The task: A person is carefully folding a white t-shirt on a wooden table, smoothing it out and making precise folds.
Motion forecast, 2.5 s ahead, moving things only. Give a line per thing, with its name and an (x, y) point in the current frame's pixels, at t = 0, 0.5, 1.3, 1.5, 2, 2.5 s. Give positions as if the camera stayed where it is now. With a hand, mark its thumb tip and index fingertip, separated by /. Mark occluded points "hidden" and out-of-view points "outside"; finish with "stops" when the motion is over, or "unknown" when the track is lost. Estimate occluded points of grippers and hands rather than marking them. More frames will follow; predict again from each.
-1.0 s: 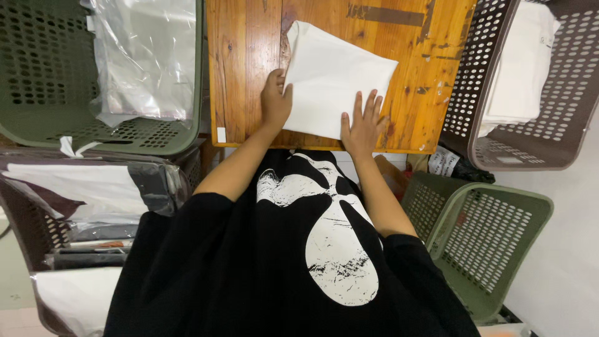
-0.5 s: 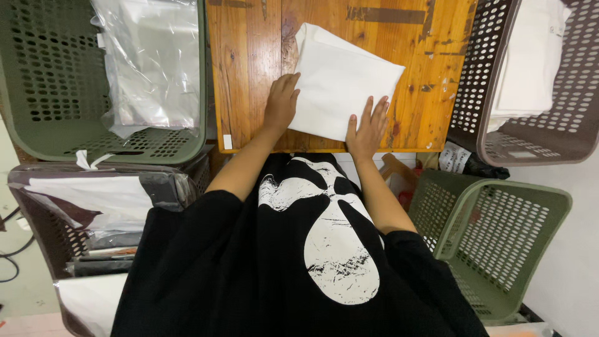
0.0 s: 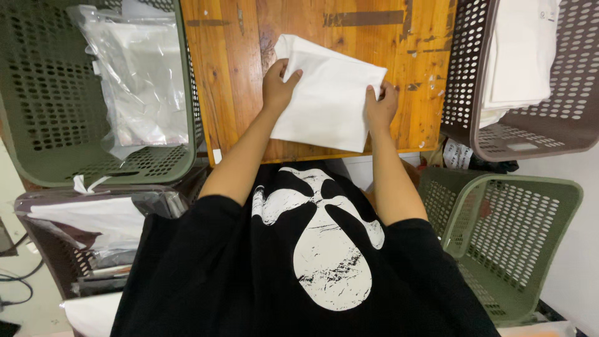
folded white t-shirt: (327, 95) (333, 90) (329, 86) (325, 87) (323, 90) (308, 98)
left hand: (298, 72)/(293, 66) (311, 63)/(306, 53) (295, 57)/(300, 33) (262, 84)/(256, 82) (276, 121)/(263, 116) (260, 121)/(249, 103)
right hand: (371, 88)/(377, 84) (385, 93)/(400, 80) (349, 95)/(364, 71) (335, 95)/(341, 72) (298, 149)/(296, 117) (315, 121)/(311, 95)

